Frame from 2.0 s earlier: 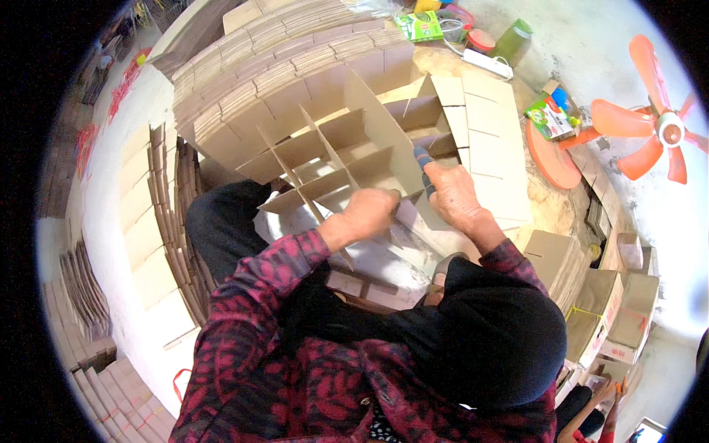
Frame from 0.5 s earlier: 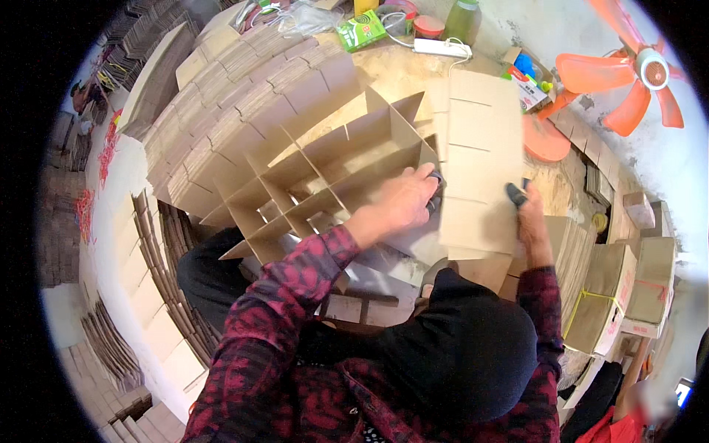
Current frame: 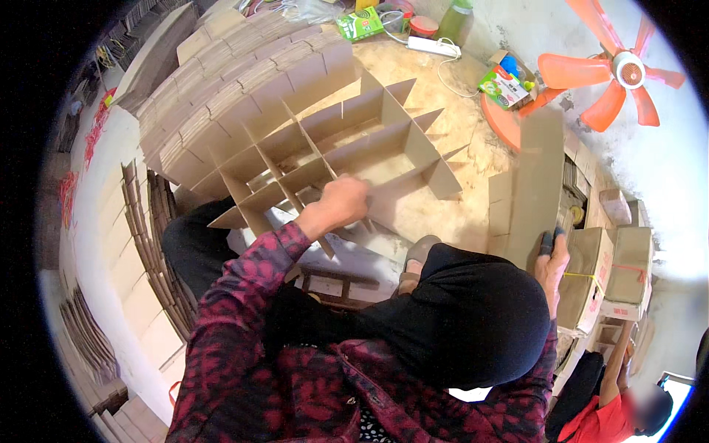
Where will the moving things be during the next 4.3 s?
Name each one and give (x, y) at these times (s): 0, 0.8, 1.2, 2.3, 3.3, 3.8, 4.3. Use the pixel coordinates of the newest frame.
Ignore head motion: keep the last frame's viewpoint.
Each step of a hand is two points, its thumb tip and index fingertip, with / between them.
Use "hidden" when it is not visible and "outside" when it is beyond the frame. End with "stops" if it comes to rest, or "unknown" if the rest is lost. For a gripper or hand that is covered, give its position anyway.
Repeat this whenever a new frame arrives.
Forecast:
cardboard divider grid: (332, 166) (305, 174) (295, 172) (349, 168) (86, 244) (149, 253) (117, 223)
short slotted cardboard strip: (319, 157) (318, 156) (312, 150) (324, 174) hidden hidden hidden
short slotted cardboard strip: (538, 188) (392, 115) (378, 118) (392, 159) hidden hidden hidden
short slotted cardboard strip: hidden hidden hidden hidden (547, 204) (452, 81) (389, 41)
left hand: (354, 201)/(357, 197) (370, 204)/(369, 199) (371, 205)/(371, 198) (280, 229)/(297, 203) (63, 258)/(64, 247) (145, 179)/(137, 164) (292, 74)/(292, 61)
right hand: (545, 238)/(549, 224) (438, 122)/(427, 95) (428, 130)/(417, 108) (356, 164)/(351, 149) (525, 243)/(541, 233) (494, 143)/(502, 113) (414, 92)/(427, 59)

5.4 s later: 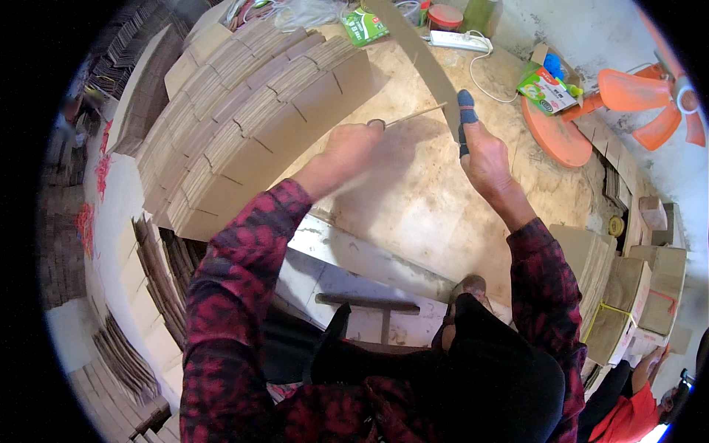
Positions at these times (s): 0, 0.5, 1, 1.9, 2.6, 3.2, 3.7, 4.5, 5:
short slotted cardboard strip: (423, 61) (454, 78) (438, 111) (468, 98) (442, 148) (446, 138) (475, 143) (525, 134) (527, 146)
long slotted cardboard strip: (354, 150) (382, 183) (364, 220) (396, 192) (370, 245) (369, 245) (417, 249) (457, 222) (445, 234)
long slotted cardboard strip: hidden hidden (266, 141) (372, 159) (367, 202) (370, 202) (402, 215) (423, 172) (417, 170)
long slotted cardboard strip: hidden hidden hidden hidden (273, 151) (328, 147) (362, 155) (392, 116) (401, 127)
left hand: (369, 145)/(371, 137) (444, 157)/(447, 146) (341, 101)/(335, 77) (385, 149)/(393, 141) (347, 109)/(342, 86) (328, 139)/(336, 131) (392, 130)/(394, 126) (344, 281)/(345, 248) (339, 292)/(329, 272)
right hand: (470, 146)/(466, 96) (487, 183)/(488, 141) (486, 159)/(485, 129) (484, 162)/(480, 118) (469, 184)/(466, 143) (474, 186)/(470, 135) (496, 208)/(488, 158) (526, 138)/(517, 121) (553, 305)/(575, 288)

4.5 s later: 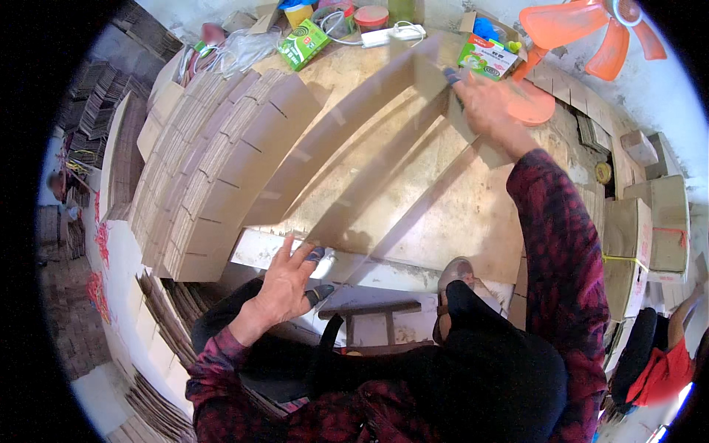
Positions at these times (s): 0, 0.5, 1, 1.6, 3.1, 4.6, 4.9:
short slotted cardboard strip: (456, 105) (462, 116) (458, 124) (452, 125) (452, 125) (444, 103) (457, 114)
long slotted cardboard strip: (415, 210) (406, 225) (417, 224) (367, 244) (419, 206) (419, 202) (426, 203)
long slotted cardboard strip: (332, 127) (344, 135) (344, 135) (344, 135) (367, 115) (353, 131) (353, 132)
short slotted cardboard strip: hidden (549, 241) (562, 208) (373, 182) (352, 194) (327, 197) (331, 210)
left hand: (321, 290)/(317, 259) (320, 301)/(309, 284) (344, 290)/(343, 283) (336, 260)/(338, 253) (301, 211)/(286, 192) (284, 203)/(284, 190) (280, 202)/(278, 184)
right hand: (472, 109)/(459, 95) (550, 272)/(567, 249) (565, 267)/(590, 247) (412, 194)/(406, 152) (403, 227)/(380, 187) (377, 240)/(368, 228) (386, 239)/(370, 223)

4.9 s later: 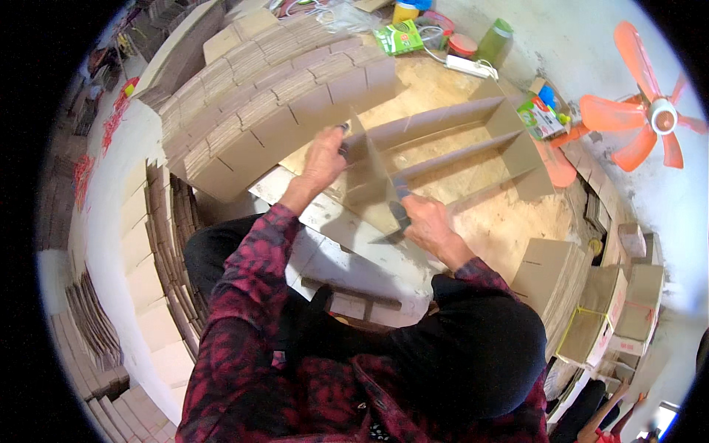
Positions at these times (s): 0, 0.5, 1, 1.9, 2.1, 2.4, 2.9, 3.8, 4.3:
short slotted cardboard strip: (516, 142) (510, 140) (481, 159) hidden hidden hidden hidden (500, 161) (502, 170)
long slotted cardboard strip: (465, 199) (470, 199) (425, 223) (412, 228) (409, 228) (395, 235) (400, 232) (392, 229) (418, 221)
long slotted cardboard strip: (434, 166) (429, 162) (389, 186) (383, 191) (380, 192) (359, 202) (359, 201) (366, 195) (389, 185)
long slotted cardboard strip: (421, 124) (408, 128) (358, 161) (362, 152) (350, 159) (320, 171) (324, 169) (338, 164) (362, 152)
short slotted cardboard strip: (377, 177) (377, 181) (324, 214) (323, 201) stops
short slotted cardboard strip: hidden hidden (536, 263) (485, 161) (480, 146) (404, 158) (392, 168) (362, 175) (369, 188)
short slotted cardboard strip: hidden hidden hidden (436, 158) (447, 117) (447, 117) (447, 117) (447, 117) (459, 162)
left hand: (337, 150)/(343, 134) (408, 221)/(412, 213) (366, 240)/(365, 237) (360, 249)/(362, 243) (361, 250)/(363, 245) (364, 249)/(364, 244) (369, 248)/(371, 241) (369, 247)/(371, 236) (361, 246)/(363, 238)
right hand: (416, 219)/(410, 200) (531, 333)/(542, 328) (516, 366)/(525, 363) (527, 170)/(526, 164) (517, 164)/(515, 150) (454, 172)/(450, 142) (441, 181)/(428, 150) (404, 207)/(393, 197) (454, 185)/(446, 165)

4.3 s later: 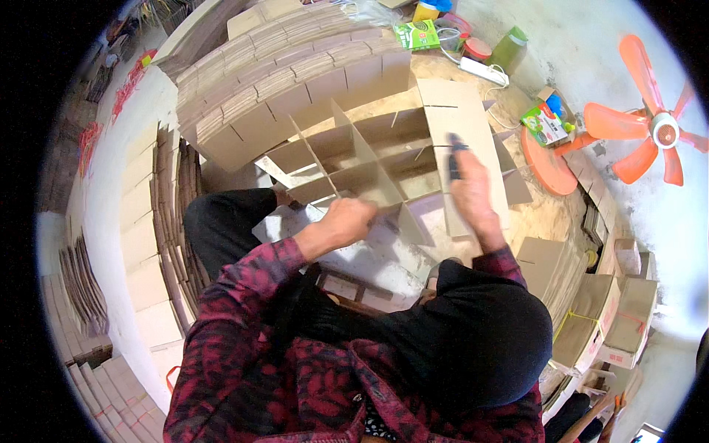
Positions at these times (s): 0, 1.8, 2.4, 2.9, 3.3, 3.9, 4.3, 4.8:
short slotted cardboard strip: (504, 161) hidden hidden hidden hidden hidden hidden (476, 159)
long slotted cardboard strip: (419, 205) (421, 215) (420, 209) (413, 210) (411, 212) (411, 215) (401, 213) (421, 209)
long slotted cardboard strip: (393, 168) (385, 175) (380, 173) (378, 172) (377, 172) (379, 180) (383, 172) (406, 168)
long slotted cardboard strip: (371, 133) (354, 139) (347, 141) (347, 138) (347, 139) (353, 141) (360, 133) (387, 126)
short slotted cardboard strip: (327, 177) (309, 190) (309, 193) (310, 195) (309, 194) (311, 197) (304, 191) (301, 181)
short slotted cardboard strip: (374, 168) (348, 166) (345, 166) (346, 165) (346, 162) (347, 169) (346, 168) (339, 170)
short slotted cardboard strip: (463, 150) (427, 136) (418, 136) (417, 142) (402, 150) (393, 149) (398, 161) (398, 167)
short slotted cardboard strip: hidden (473, 114) (473, 114) (473, 114) (473, 114) (473, 114) (479, 161) (547, 216)
left hand: (360, 224)/(363, 217) (392, 218)/(397, 209) (390, 223)/(395, 211) (386, 218)/(392, 208) (387, 217)/(389, 210) (386, 226)/(389, 217) (370, 222)/(374, 213) (368, 215)/(371, 211)
right hand: (456, 173)/(450, 153) (481, 170)/(472, 139) (470, 163)/(457, 135) (460, 164)/(448, 142) (445, 189)/(442, 182) (438, 208)/(436, 202) (505, 172)/(511, 155) (565, 253)/(564, 256)

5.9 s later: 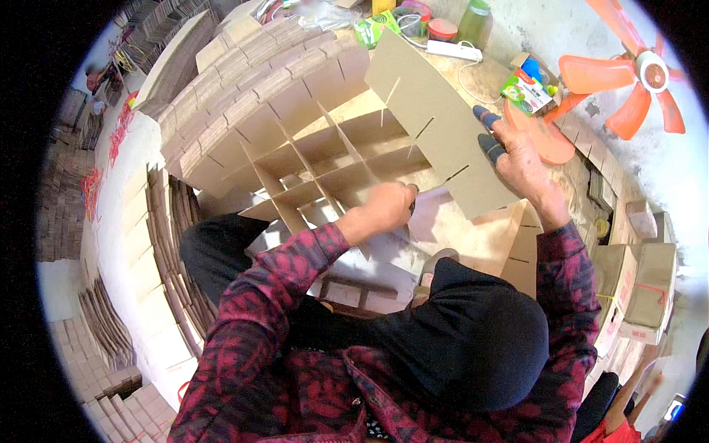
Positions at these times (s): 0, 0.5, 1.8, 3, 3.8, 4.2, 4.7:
long slotted cardboard strip: (419, 197) (419, 200) (394, 204) hidden hidden hidden hidden
long slotted cardboard strip: (335, 141) (336, 136) (345, 129) hidden hidden hidden hidden
short slotted cardboard strip: (275, 199) (277, 198) (275, 181) hidden hidden hidden hidden
short slotted cardboard strip: (354, 153) (352, 145) (370, 159) hidden hidden hidden hidden
short slotted cardboard strip: (434, 124) (427, 127) (413, 142) hidden hidden hidden hidden
short slotted cardboard strip: hidden hidden hidden (584, 237) (518, 140) (401, 35) (388, 36)
long slotted cardboard strip: hidden hidden hidden (273, 127) (273, 127) (293, 112) (319, 103)
left hand: (406, 207)/(406, 202) (404, 207)/(405, 201) (311, 272)/(330, 252) (78, 245)/(69, 227) (148, 196)/(146, 182) (320, 88)/(321, 73) (309, 88)/(311, 78)
right hand: (484, 142)/(478, 118) (486, 151)/(471, 123) (412, 134)/(410, 128) (540, 321)/(548, 311) (523, 231)/(534, 214) (441, 97)/(452, 63) (413, 84)/(410, 50)

